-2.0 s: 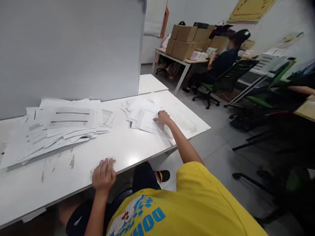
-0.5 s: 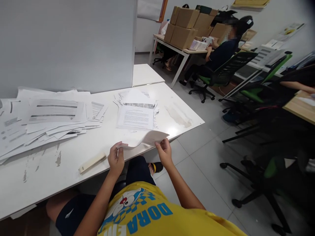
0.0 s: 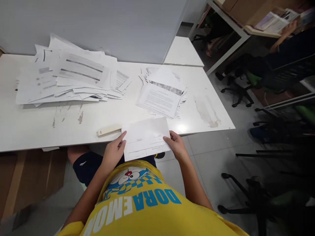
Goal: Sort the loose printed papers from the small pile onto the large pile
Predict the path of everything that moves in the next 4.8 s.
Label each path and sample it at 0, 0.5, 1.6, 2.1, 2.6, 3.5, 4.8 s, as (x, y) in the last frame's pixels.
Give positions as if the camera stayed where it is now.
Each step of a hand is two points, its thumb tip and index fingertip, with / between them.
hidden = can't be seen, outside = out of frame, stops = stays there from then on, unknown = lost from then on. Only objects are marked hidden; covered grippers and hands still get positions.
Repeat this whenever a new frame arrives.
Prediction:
white form with sparse print: (146, 138) (144, 135) (141, 130) (124, 70) (90, 65) stops
white sheet with text paragraphs: (159, 100) (159, 100) (159, 100) (159, 100) (159, 100) (167, 113) (170, 128)
left hand: (126, 140)/(125, 131) (122, 139)/(121, 130) (118, 135)/(119, 123) (117, 137)/(117, 125) (115, 136)/(115, 124) (116, 134)/(117, 127) (142, 125)/(140, 118)
right hand: (163, 136)/(163, 134) (163, 134)/(162, 131) (158, 126)/(155, 123) (143, 84)/(143, 83) (121, 75)/(128, 67) (168, 112)/(173, 102) (183, 126)/(184, 113)

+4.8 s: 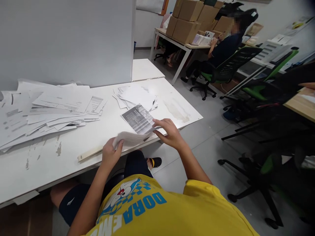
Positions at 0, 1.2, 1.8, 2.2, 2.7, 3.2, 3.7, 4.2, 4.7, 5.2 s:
cream stapler: (91, 154) (91, 154) (91, 154) (91, 154) (91, 154) (92, 155) (89, 156) (88, 160) (89, 157) (89, 157)
white sheet with text paragraphs: (133, 137) (130, 150) (130, 152) (130, 154) (130, 156) (122, 151) (121, 152) (82, 103) (48, 115) (48, 115)
left hand: (122, 140)/(120, 135) (111, 159)/(104, 149) (113, 168)/(107, 161) (111, 169)/(109, 163) (110, 173)/(109, 165) (101, 164)/(100, 148) (96, 165)/(98, 151) (96, 162)/(96, 153) (96, 159)/(96, 152) (95, 159)/(94, 152)
right hand: (156, 131)/(151, 121) (149, 140)/(150, 133) (148, 143)/(148, 137) (145, 144)/(146, 138) (145, 145)/(145, 139) (138, 141)/(137, 136) (137, 140)/(135, 134) (102, 103)/(102, 99) (123, 108)/(130, 100) (149, 113)/(147, 108)

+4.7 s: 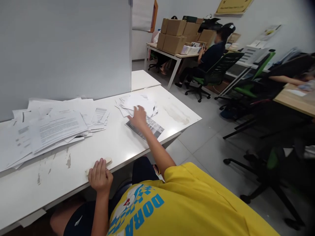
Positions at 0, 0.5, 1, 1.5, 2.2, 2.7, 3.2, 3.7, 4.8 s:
sheet with dark photo print: (147, 127) (143, 124) (144, 112) (143, 115) (158, 145) (143, 132) (140, 125) (138, 129) (141, 147)
left hand: (106, 168)/(105, 161) (105, 168)/(104, 161) (104, 170)/(105, 162) (105, 170)/(104, 161) (138, 160)/(122, 157) (138, 147)/(130, 136) (124, 133)/(122, 132) (126, 133)/(125, 132) (117, 162)/(113, 149)
right hand: (128, 116)/(133, 108) (152, 118)/(149, 114) (144, 111)/(152, 103) (151, 109)/(152, 104) (164, 130)/(163, 131) (149, 120)/(147, 122) (165, 109)/(163, 105) (149, 119)/(147, 114) (156, 142)/(155, 141)

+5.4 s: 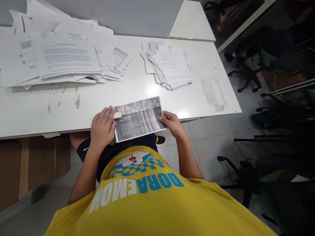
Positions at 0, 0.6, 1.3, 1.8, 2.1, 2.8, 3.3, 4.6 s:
cream stapler: (107, 117) (100, 127) (77, 127) (78, 122) stops
sheet with dark photo print: (139, 119) (130, 124) (122, 113) (52, 40) stops
white sheet with printed table: (174, 64) (174, 64) (174, 64) (174, 64) (170, 56) (172, 50) (143, 102) (143, 103)
left hand: (114, 123)/(114, 108) (103, 128)/(107, 117) (89, 127)/(82, 113) (91, 123)/(83, 112) (89, 123)/(80, 111) (107, 126)/(106, 124) (129, 98)/(124, 95) (122, 107)/(116, 96)
right hand: (157, 118)/(156, 116) (150, 121)/(149, 120) (149, 113)/(148, 112) (87, 45)/(96, 50) (154, 63)/(170, 56) (179, 67)/(173, 70) (155, 118)/(155, 108) (164, 105)/(160, 101)

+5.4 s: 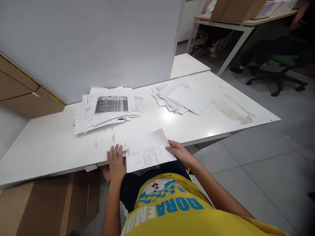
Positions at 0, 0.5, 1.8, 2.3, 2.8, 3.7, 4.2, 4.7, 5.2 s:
cream stapler: (120, 150) (120, 150) (118, 152) (118, 147) (117, 141) (118, 145) (120, 144) stops
white sheet with printed table: (149, 151) (148, 151) (132, 106) (109, 102) stops
white sheet with faint print: hidden hidden hidden hidden (180, 101) (181, 97) (167, 114) (159, 120) (159, 124)
left hand: (124, 157)/(122, 146) (124, 155)/(122, 147) (130, 157)/(121, 146) (125, 152)/(118, 142) (124, 141)/(120, 133) (121, 147)/(118, 142) (155, 130)/(145, 120) (148, 123)/(142, 117) (146, 126)/(139, 121)
right hand: (165, 147)/(160, 143) (164, 146)/(159, 143) (153, 110)/(151, 106) (132, 101)/(134, 91) (177, 101)/(178, 96) (182, 97)/(179, 101) (188, 115)/(180, 114) (192, 119)/(184, 117) (181, 123)/(177, 121)

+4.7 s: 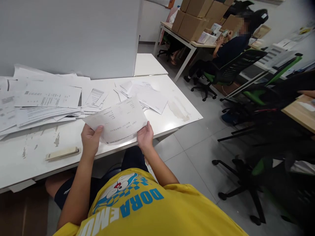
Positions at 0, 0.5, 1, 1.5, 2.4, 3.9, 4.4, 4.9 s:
white sheet with faint print: (117, 121) (117, 127) (113, 126) (103, 150) (104, 152) (63, 105) (54, 98) (54, 98)
mostly blank white sheet: (152, 99) (152, 99) (152, 99) (152, 99) (152, 99) (152, 99) (151, 98) (146, 89)
left hand: (102, 125)/(97, 118) (101, 129)/(94, 123) (93, 131)/(81, 123) (71, 164)/(71, 151) (78, 162)/(74, 150) (81, 191)/(74, 181) unknown
right hand: (147, 121)/(141, 119) (137, 125)/(135, 122) (134, 122)/(131, 120) (123, 138)/(120, 138) (124, 142)/(123, 141) (92, 97)/(92, 95) (132, 101)/(135, 94) (146, 99)/(142, 99)

